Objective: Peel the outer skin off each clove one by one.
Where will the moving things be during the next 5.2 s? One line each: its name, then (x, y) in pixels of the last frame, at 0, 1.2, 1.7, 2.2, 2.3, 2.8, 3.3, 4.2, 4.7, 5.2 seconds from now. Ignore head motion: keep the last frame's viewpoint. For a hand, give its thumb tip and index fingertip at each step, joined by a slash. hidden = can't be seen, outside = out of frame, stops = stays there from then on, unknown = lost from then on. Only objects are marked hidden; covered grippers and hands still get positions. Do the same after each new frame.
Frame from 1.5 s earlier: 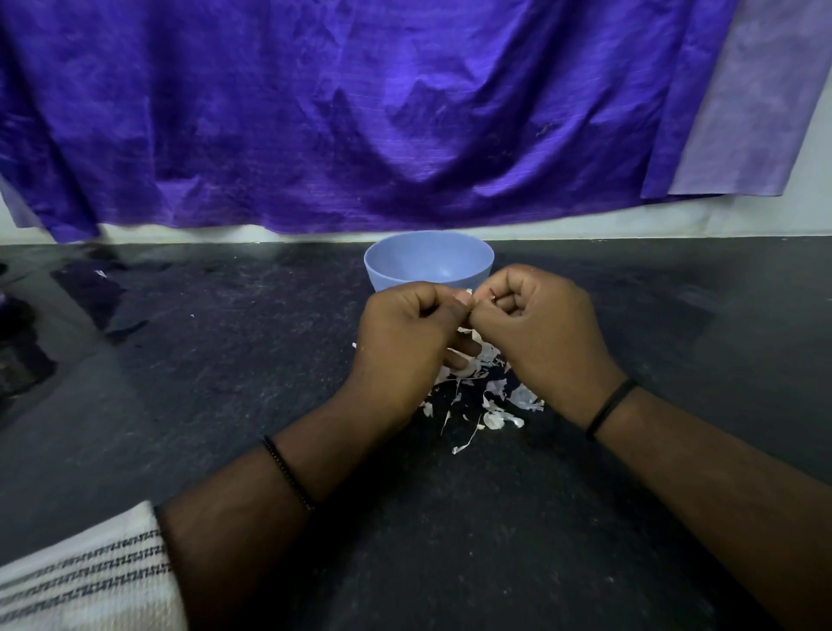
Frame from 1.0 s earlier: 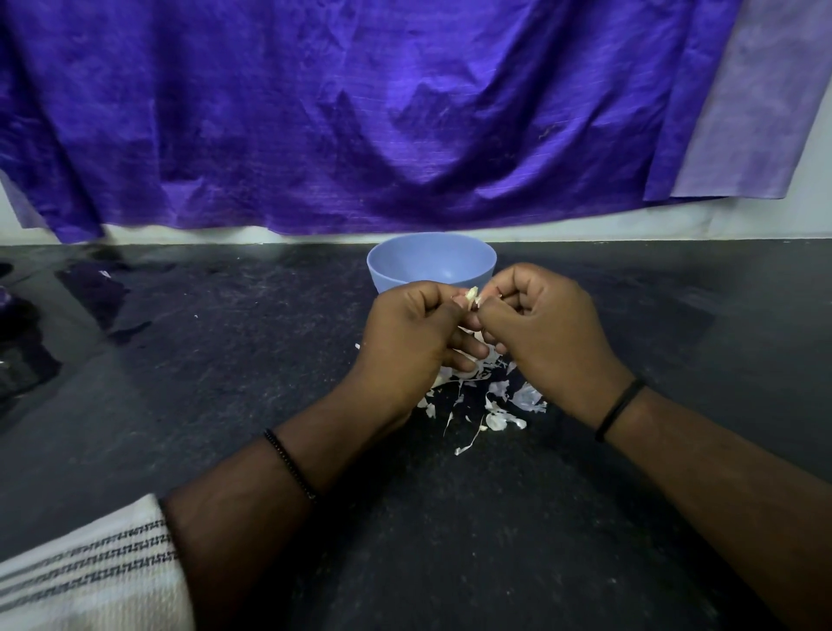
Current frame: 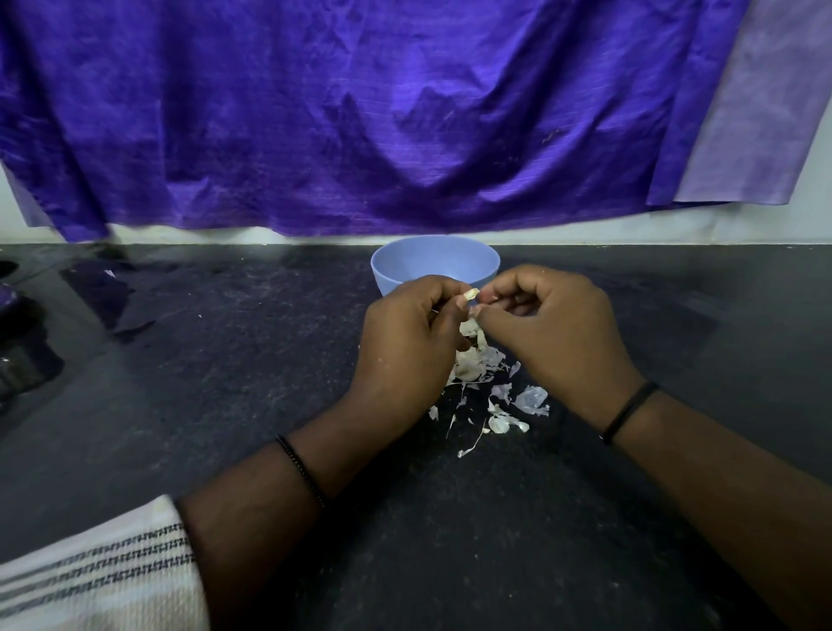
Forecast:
small garlic clove: (471, 295) (480, 300) (478, 301) (475, 299) (475, 303) (476, 311) (453, 294) (465, 302) (448, 253) hidden
left hand: (454, 300)/(474, 303) (471, 306)/(487, 311) (471, 303)/(480, 309) (464, 301)/(472, 317) (465, 307)/(473, 319) (476, 310)/(478, 322) (450, 292)/(467, 299) (442, 295)/(468, 316) (413, 290)/(423, 301) (433, 289)/(428, 325)
right hand: (472, 305)/(477, 299) (482, 300)/(486, 308) (481, 299)/(485, 309) (487, 307)/(489, 312) (488, 307)/(488, 313) (483, 312)/(485, 319) (492, 337)/(494, 331) (476, 303)/(474, 296) (461, 234)/(458, 246) (472, 288)/(487, 310)

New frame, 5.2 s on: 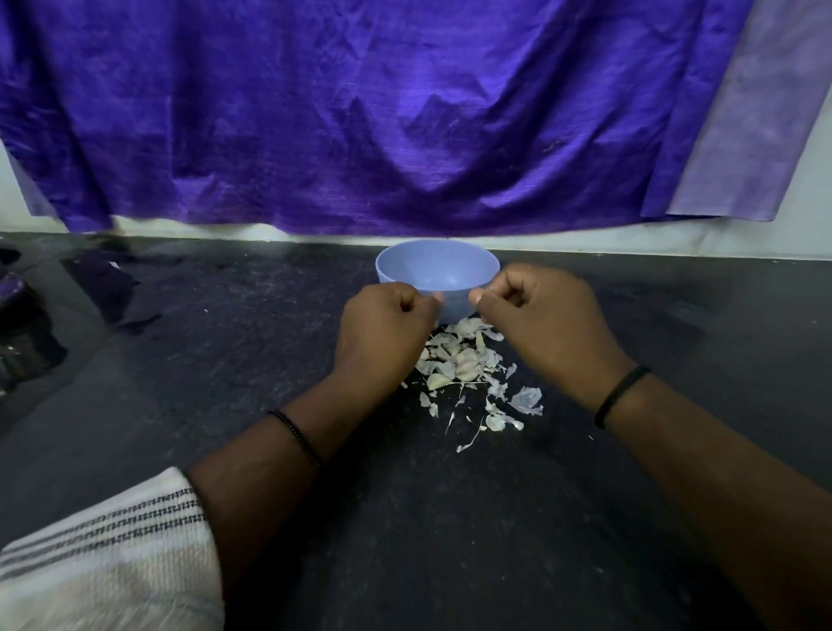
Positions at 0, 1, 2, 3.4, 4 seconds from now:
plump garlic clove: hidden (479, 330) (471, 323) (478, 317) (478, 309)
left hand: (435, 292)/(430, 327) (434, 312)/(437, 322) (456, 327)/(461, 338) (468, 321)/(479, 316) (473, 312)/(477, 308)
right hand: (473, 293)/(487, 314) (481, 322)/(472, 329) (479, 315)/(475, 321) (482, 321)/(478, 310) (476, 313)/(480, 294)

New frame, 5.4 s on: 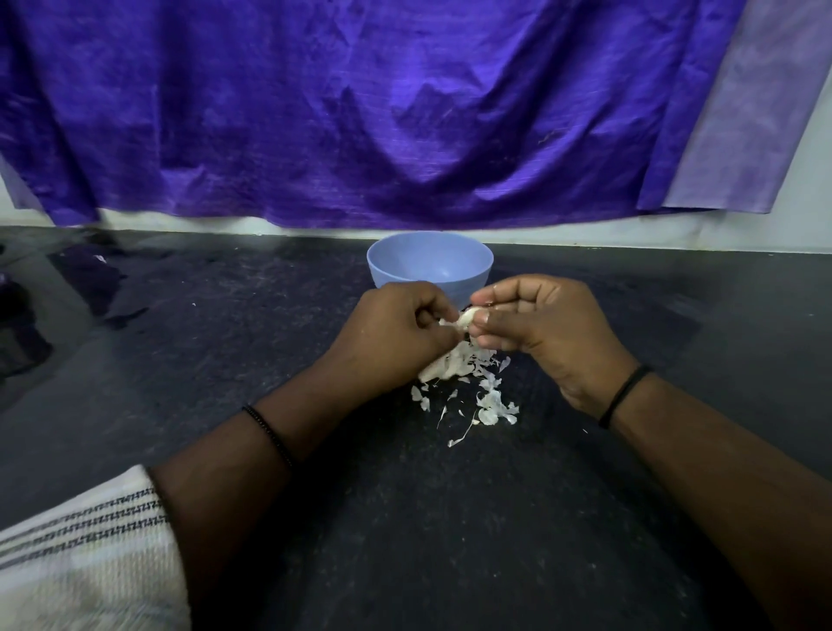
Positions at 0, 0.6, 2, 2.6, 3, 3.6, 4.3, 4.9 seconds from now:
plump garlic clove: (468, 317) (465, 316) (463, 305) (465, 290) (467, 292) (467, 289) (462, 298) (469, 298)
left hand: (459, 331)/(456, 326) (464, 315)/(455, 337) (465, 306)/(441, 331) (440, 293)/(451, 315) (453, 292)/(456, 307) (450, 297)/(454, 304) (427, 281)/(434, 294) (454, 304)/(458, 311)
right hand: (475, 320)/(474, 305) (472, 309)/(473, 311) (465, 309)/(451, 312) (473, 296)/(456, 305) (479, 294)/(457, 307) (462, 305)/(457, 284) (476, 301)/(454, 295) (480, 298)/(477, 296)

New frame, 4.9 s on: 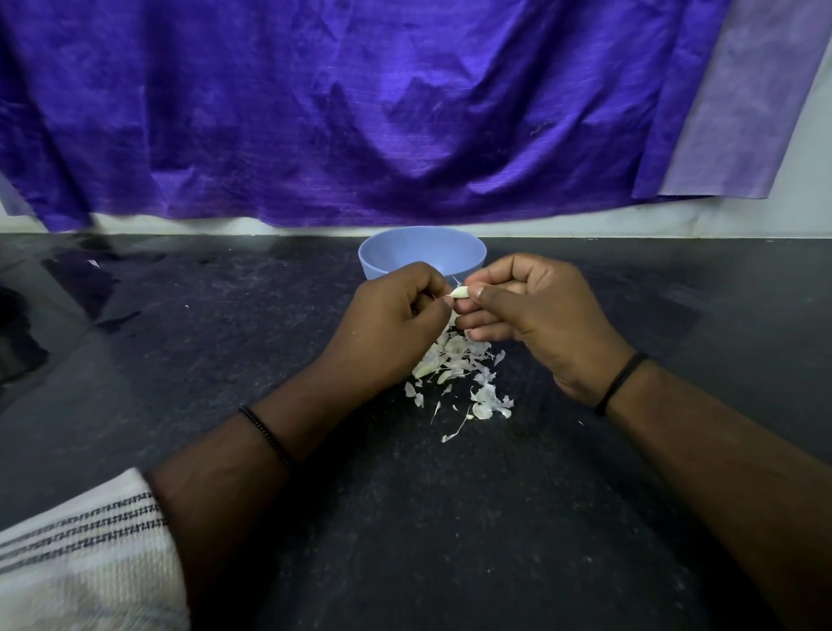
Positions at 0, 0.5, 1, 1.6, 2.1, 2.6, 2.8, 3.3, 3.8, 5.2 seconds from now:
plump garlic clove: (460, 291) (454, 301) (460, 298) (464, 306) (461, 318) (448, 307) (454, 302) (451, 293) (453, 310) (458, 295)
left hand: (446, 297)/(449, 305) (435, 305)/(441, 314) (439, 292)/(443, 301) (449, 314)/(449, 309) (443, 317)/(445, 314) (435, 308)/(434, 310) (437, 303)/(436, 305) (431, 297)/(437, 301) (438, 311)/(439, 314) (443, 291)/(446, 297)
right hand: (471, 291)/(468, 289) (466, 301)/(461, 298) (467, 302)/(455, 299) (468, 304)/(461, 305) (462, 314)/(455, 318) (454, 314)/(450, 311) (461, 302)/(452, 302) (459, 292)/(461, 301) (462, 307)/(458, 327) (462, 295)/(450, 312)

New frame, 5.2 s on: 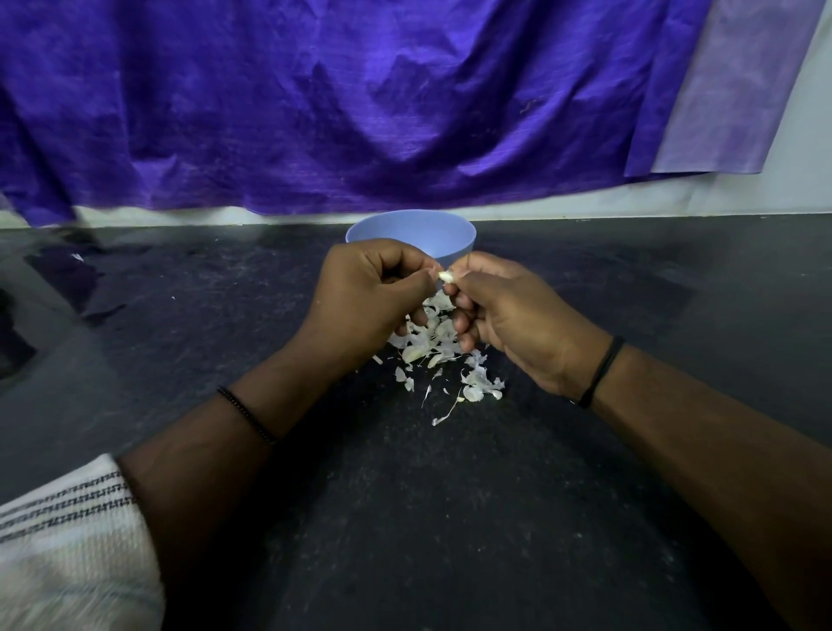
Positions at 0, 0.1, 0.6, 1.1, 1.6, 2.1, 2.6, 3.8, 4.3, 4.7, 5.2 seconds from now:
right hand: (451, 277)/(438, 295) (447, 280)/(435, 295) (441, 285)/(429, 292) (447, 281)/(438, 282) (444, 277)/(436, 281) (456, 268)/(449, 268) (452, 279)/(450, 269) (446, 278)/(450, 290) stops

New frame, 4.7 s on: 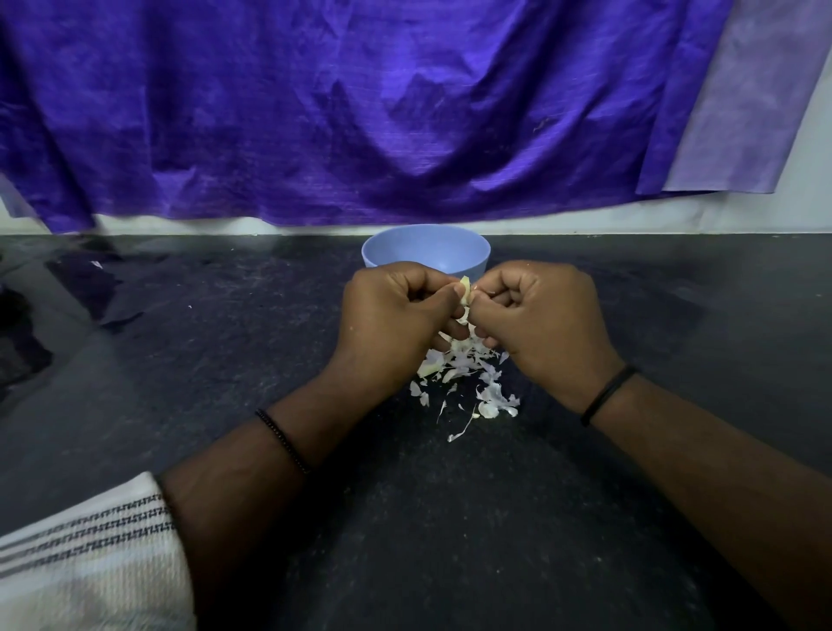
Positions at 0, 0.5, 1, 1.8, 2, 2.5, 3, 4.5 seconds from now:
left hand: (458, 286)/(460, 298) (457, 289)/(461, 299) (456, 292)/(463, 296) (459, 295)/(470, 297) (457, 295)/(469, 292) (451, 292)/(460, 288) (438, 279)/(445, 275) (453, 292)/(465, 291)
right hand: (467, 290)/(471, 303) (468, 290)/(470, 301) (470, 289)/(476, 301) (469, 294)/(478, 302) (475, 294)/(479, 302) (481, 297)/(475, 302) (477, 308)/(492, 322) (469, 284)/(473, 291)

